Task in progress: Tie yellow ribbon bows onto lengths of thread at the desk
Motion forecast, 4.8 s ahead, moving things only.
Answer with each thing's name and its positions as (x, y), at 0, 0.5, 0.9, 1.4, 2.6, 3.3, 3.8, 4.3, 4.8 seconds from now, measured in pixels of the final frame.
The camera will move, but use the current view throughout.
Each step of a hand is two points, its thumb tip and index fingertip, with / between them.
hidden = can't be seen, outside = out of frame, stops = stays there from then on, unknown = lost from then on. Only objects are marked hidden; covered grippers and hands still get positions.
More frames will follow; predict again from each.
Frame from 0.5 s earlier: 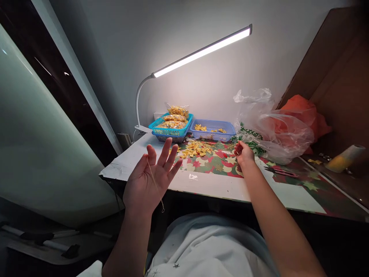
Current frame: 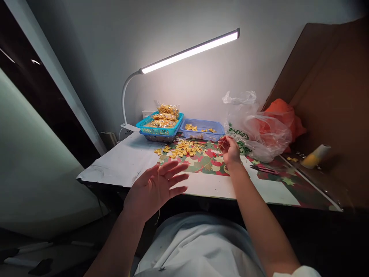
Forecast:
thin yellow thread: (193, 172) (216, 160) (205, 163) (183, 160) (174, 164) (171, 165) (168, 163) (168, 160) (172, 165)
left hand: (163, 166)/(177, 163) (175, 172)/(181, 172) (171, 171)/(179, 165) (171, 167)/(177, 163) (174, 164)/(174, 165) (171, 165)/(166, 171) (168, 161)/(177, 160) (166, 156)/(165, 156) (175, 167)/(173, 169)
right hand: (226, 137)/(227, 138) (264, 144)/(264, 147) (233, 168)/(238, 170) unknown

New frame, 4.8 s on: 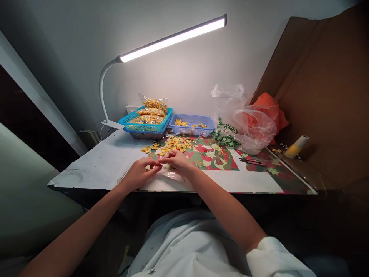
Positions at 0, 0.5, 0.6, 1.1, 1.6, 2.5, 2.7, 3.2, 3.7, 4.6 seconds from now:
left hand: (163, 166)/(162, 168) (157, 170)/(156, 172) (156, 170)/(154, 172) (162, 168)/(161, 169) (162, 168)/(159, 171) (162, 166)/(160, 169) (162, 165)/(159, 169) (161, 164)/(158, 169) (159, 165)/(155, 169) (156, 167)/(154, 165)

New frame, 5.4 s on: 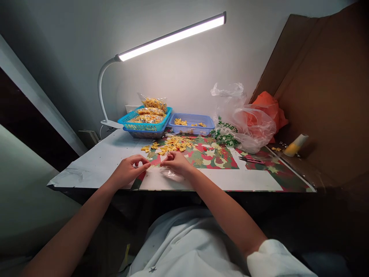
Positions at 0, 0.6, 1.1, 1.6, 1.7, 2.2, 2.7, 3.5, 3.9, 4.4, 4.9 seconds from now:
thin yellow thread: (156, 165) (178, 151) (196, 159) (210, 159) (211, 158) (200, 156) (195, 160) (213, 161) (202, 165) (201, 171) (197, 171)
left hand: (152, 164)/(148, 168) (142, 172)/(139, 176) (144, 177)/(141, 182) (164, 188)/(169, 172) (162, 183)/(165, 168) (142, 173)/(145, 161) (127, 171)/(129, 159) (160, 180)/(167, 161) (153, 183)/(155, 159) (146, 183)/(154, 159) (140, 182)/(143, 168)
right hand: (158, 163)/(170, 158) (219, 118)/(222, 127) (259, 119)/(260, 124) (269, 123)/(271, 128) (271, 126)/(273, 130) (269, 135)/(271, 138) (262, 142)/(265, 146) (255, 135)/(255, 141) (258, 145)/(260, 149) (253, 161)/(258, 164) (249, 162)/(251, 163)

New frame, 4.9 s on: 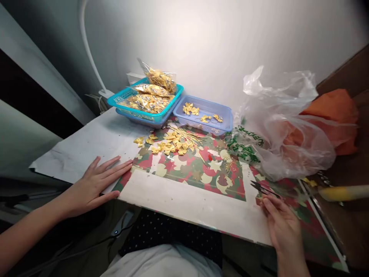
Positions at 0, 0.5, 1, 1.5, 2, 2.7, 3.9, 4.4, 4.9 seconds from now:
thin yellow thread: (193, 183) (191, 184) (141, 169) (141, 169) (141, 169) (141, 169) (141, 169) (138, 172) (142, 176)
left hand: (123, 186)/(132, 166) (115, 190)/(124, 168) (120, 184)/(128, 169) (125, 185)/(129, 168) (125, 187)/(129, 168) (129, 186)/(133, 167) (127, 184)/(130, 172) (127, 181)/(130, 172) (125, 184)/(130, 172)
right hand: (263, 200)/(264, 197) (271, 210)/(271, 211) (144, 191)/(143, 177) (134, 183)/(135, 168) (143, 177)/(140, 168) (149, 176)/(141, 169) (146, 173)/(142, 166) (134, 168)/(140, 172) (143, 170)/(145, 172)

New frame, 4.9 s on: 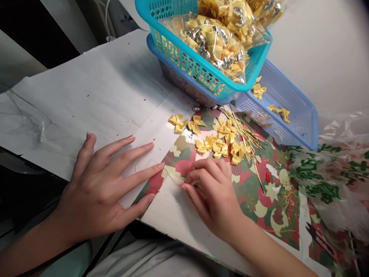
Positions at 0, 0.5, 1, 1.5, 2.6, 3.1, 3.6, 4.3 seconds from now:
thin yellow thread: (173, 178) (169, 175) (180, 176) (180, 176) (176, 179) (171, 177) (163, 168) (159, 160)
left hand: (150, 189)/(160, 172) (155, 187)/(161, 172) (174, 181)/(178, 173) (178, 183)/(171, 188) (179, 181)/(168, 189) (161, 178)/(155, 182) (146, 163)/(116, 173) (126, 125)/(114, 141)
right hand: (187, 183)/(188, 186) (176, 179)/(179, 183) (190, 180)/(192, 189) (196, 178)/(199, 186) (188, 188)/(190, 192) (191, 186)/(194, 189) (193, 185)/(194, 186) (192, 179)/(194, 186)

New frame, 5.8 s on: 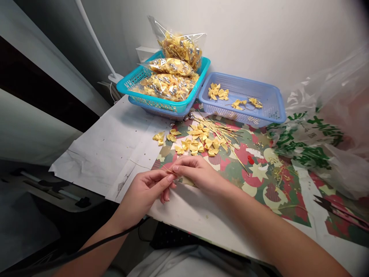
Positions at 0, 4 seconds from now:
thin yellow thread: (164, 171) (285, 207)
left hand: (175, 176)/(174, 189) (272, 225)/(285, 213)
right hand: (170, 169)/(170, 177) (309, 227)/(298, 213)

